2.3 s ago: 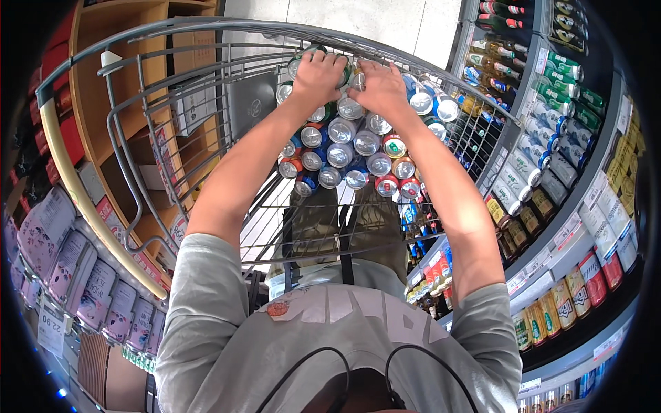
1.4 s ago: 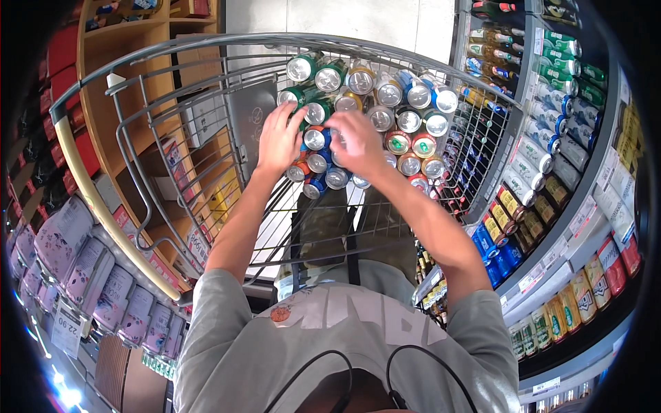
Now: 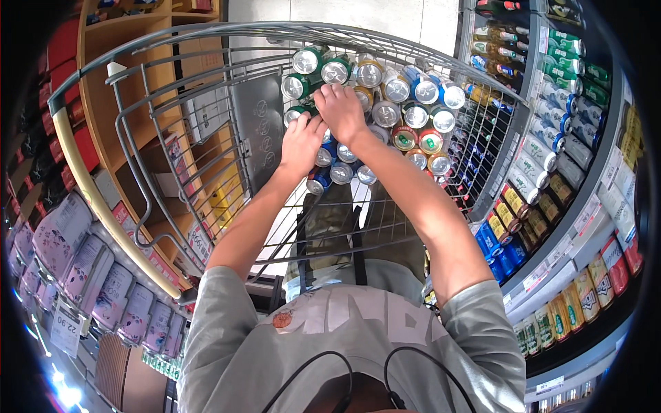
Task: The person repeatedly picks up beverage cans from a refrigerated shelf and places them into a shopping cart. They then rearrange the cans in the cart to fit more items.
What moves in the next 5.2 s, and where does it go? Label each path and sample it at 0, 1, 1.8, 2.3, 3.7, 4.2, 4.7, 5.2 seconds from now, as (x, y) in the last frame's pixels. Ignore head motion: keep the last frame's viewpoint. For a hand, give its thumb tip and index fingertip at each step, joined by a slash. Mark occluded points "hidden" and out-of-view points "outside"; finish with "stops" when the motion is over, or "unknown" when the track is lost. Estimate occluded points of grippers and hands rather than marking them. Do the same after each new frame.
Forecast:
orange and blue can: (302, 166) (302, 166) (302, 166) (302, 166) hidden hidden hidden (299, 143)
blue can: (317, 183) (317, 183) (317, 183) (317, 183) (317, 183) (315, 166) (312, 149) hidden
blue can: (367, 174) (367, 174) (367, 174) (367, 174) hidden hidden (355, 151) (357, 152)
left hand: (313, 141)/(325, 122) (317, 134)/(325, 109) (324, 126)/(325, 100) (328, 116)/(323, 88) (327, 147)/(324, 122) (334, 135)/(324, 112) (317, 152)/(313, 129) (327, 167)/(327, 141)
right hand: (326, 108)/(321, 95) (332, 100)/(324, 84) (352, 126)/(349, 103) (356, 123)/(352, 97) (351, 139)/(345, 126) (356, 142)/(350, 131) (353, 136)/(350, 117) (348, 159)/(359, 156)

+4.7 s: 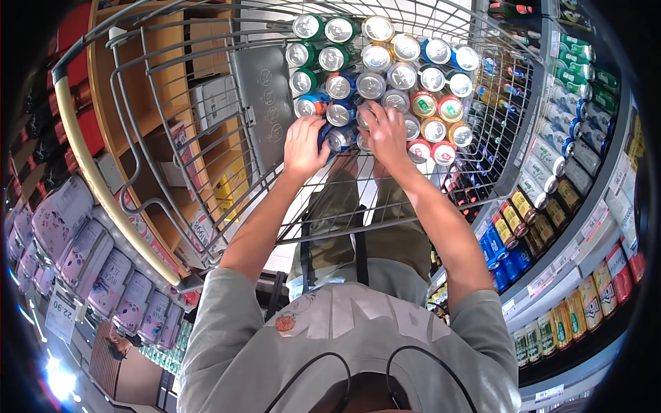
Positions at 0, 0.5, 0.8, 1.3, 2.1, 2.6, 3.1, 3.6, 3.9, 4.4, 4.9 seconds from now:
orange and blue can: hidden (307, 133) (309, 133) (311, 133) (320, 132) (322, 135) (324, 137) (327, 136) hidden hidden hidden
blue can: (321, 137) hidden hidden hidden hidden hidden (324, 155) hidden hidden hidden (306, 134)
blue can: (366, 140) (367, 143) (368, 143) (372, 145) hidden hidden (366, 141) (382, 154) stops
left hand: (325, 143)/(323, 119) (334, 159)/(336, 132) (342, 157)/(338, 126) (348, 154)/(343, 127) (350, 154)/(356, 131) (331, 147)/(324, 124) (326, 149)/(318, 124) (333, 161)/(315, 119) (338, 163)/(326, 125) (326, 167)/(324, 147) (321, 159)/(324, 144)
right hand: (363, 129)/(360, 109) (357, 152)/(368, 150) (362, 136)/(374, 143) (384, 132)/(377, 134) (371, 157)/(365, 137) (377, 152)/(366, 133) (377, 153)/(374, 132) (351, 152)/(332, 137) (338, 146)/(324, 132) (341, 142)/(335, 137) (340, 138)/(336, 132)

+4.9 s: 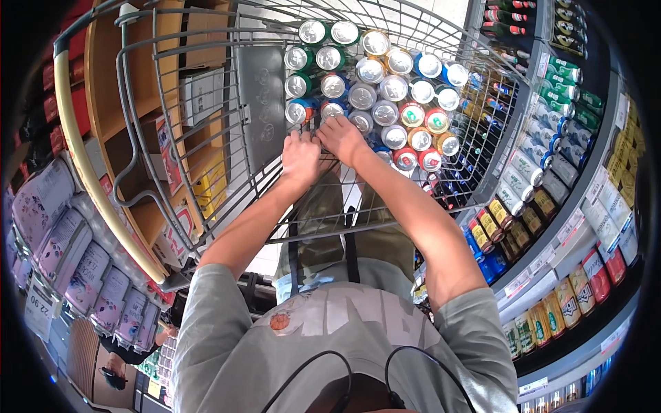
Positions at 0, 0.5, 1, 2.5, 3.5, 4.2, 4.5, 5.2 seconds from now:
blue can: (297, 134) (303, 135) hidden (310, 144) (308, 132) (310, 138) (308, 135) (308, 133)
left hand: (308, 160)/(313, 145) (313, 153)/(312, 141) (310, 144)/(318, 126) (323, 165)/(313, 130) (317, 141)/(294, 123) (319, 145)/(298, 133) (318, 142)/(295, 129) (319, 137)/(317, 134)
right hand: (328, 141)/(324, 134) (333, 143)/(328, 135) (334, 144)/(326, 130) (352, 139)/(349, 144) (363, 142)/(354, 143) stops

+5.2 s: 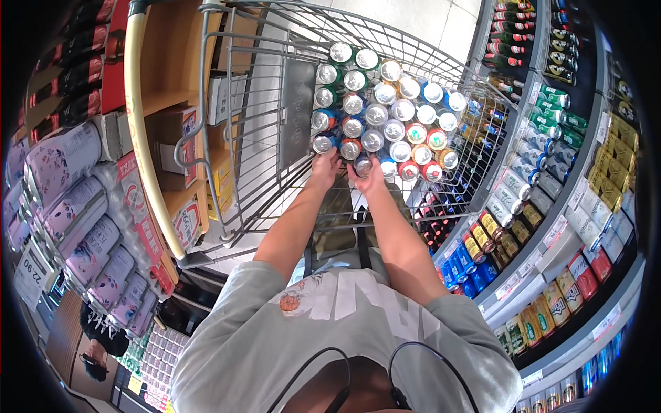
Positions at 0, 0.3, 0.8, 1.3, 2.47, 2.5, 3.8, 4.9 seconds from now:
blue can: (362, 165) (365, 164) (368, 165) (367, 166) (372, 163) (371, 163) (367, 162) (372, 150)
left hand: (334, 147)/(332, 145) (337, 145)/(335, 141) (336, 149)/(335, 142) (327, 138)/(331, 139) (327, 135)/(329, 135) (327, 136)/(328, 135) (359, 165)/(357, 171) (403, 92)/(416, 76)
right hand: (372, 154)/(362, 154) (373, 153)/(362, 161) (374, 154)/(368, 156) (375, 155)/(368, 156) (380, 160)/(370, 157) (381, 160)/(370, 157) (392, 166)/(386, 177) (384, 158)/(405, 148)

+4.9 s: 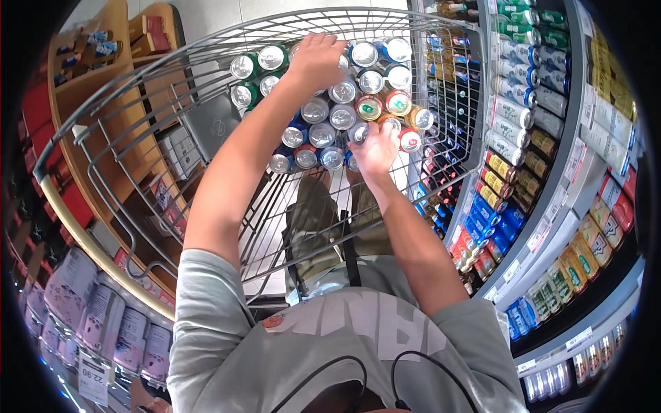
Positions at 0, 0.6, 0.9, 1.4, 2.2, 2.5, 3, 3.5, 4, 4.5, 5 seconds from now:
blue can: (354, 162) (354, 162) (354, 169) (351, 166) (349, 157) (348, 154) (352, 150) (352, 147) (360, 143) stops
tall silver can: (360, 133) (352, 140) (356, 138) (357, 138) (354, 130) (355, 128) (350, 120) (349, 118) (344, 113) (344, 108) (342, 104)
left hand: (336, 68)/(342, 42) (343, 177)/(346, 176) (373, 174)/(367, 178) (373, 175)/(362, 188) (368, 157)/(366, 169) (367, 158)/(364, 168) (370, 155)/(356, 167) (372, 149)/(353, 163) (353, 138)/(354, 134) stops
right hand: (352, 145)/(371, 124) (341, 145)/(364, 139) (345, 141)/(363, 144) (348, 133)/(369, 136) (347, 126)/(363, 128) (347, 124)/(363, 123) (339, 117)/(364, 117) (346, 109)/(359, 115) (336, 105)/(359, 107) (341, 102)/(356, 101) (338, 99)/(359, 97)

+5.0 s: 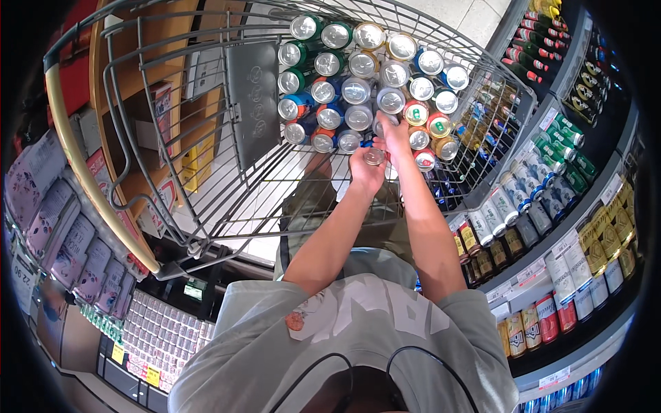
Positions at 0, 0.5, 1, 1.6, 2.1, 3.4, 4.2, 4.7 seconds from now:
gold can: (446, 148) (446, 148) (446, 148) (446, 148) (446, 148) (446, 148) (450, 137) (429, 144)
left hand: (367, 148)/(371, 143) (375, 156)/(376, 154) (382, 152)/(388, 148) (377, 153)/(383, 151) (391, 161)/(398, 153) (394, 143)/(397, 141) stops
right hand: (378, 113)/(393, 119) (427, 160)/(429, 151) (428, 133)/(439, 131) (405, 134)/(410, 146) (401, 129)/(417, 136) (402, 131)/(416, 123) (457, 147)/(458, 126) (419, 142)/(438, 132)

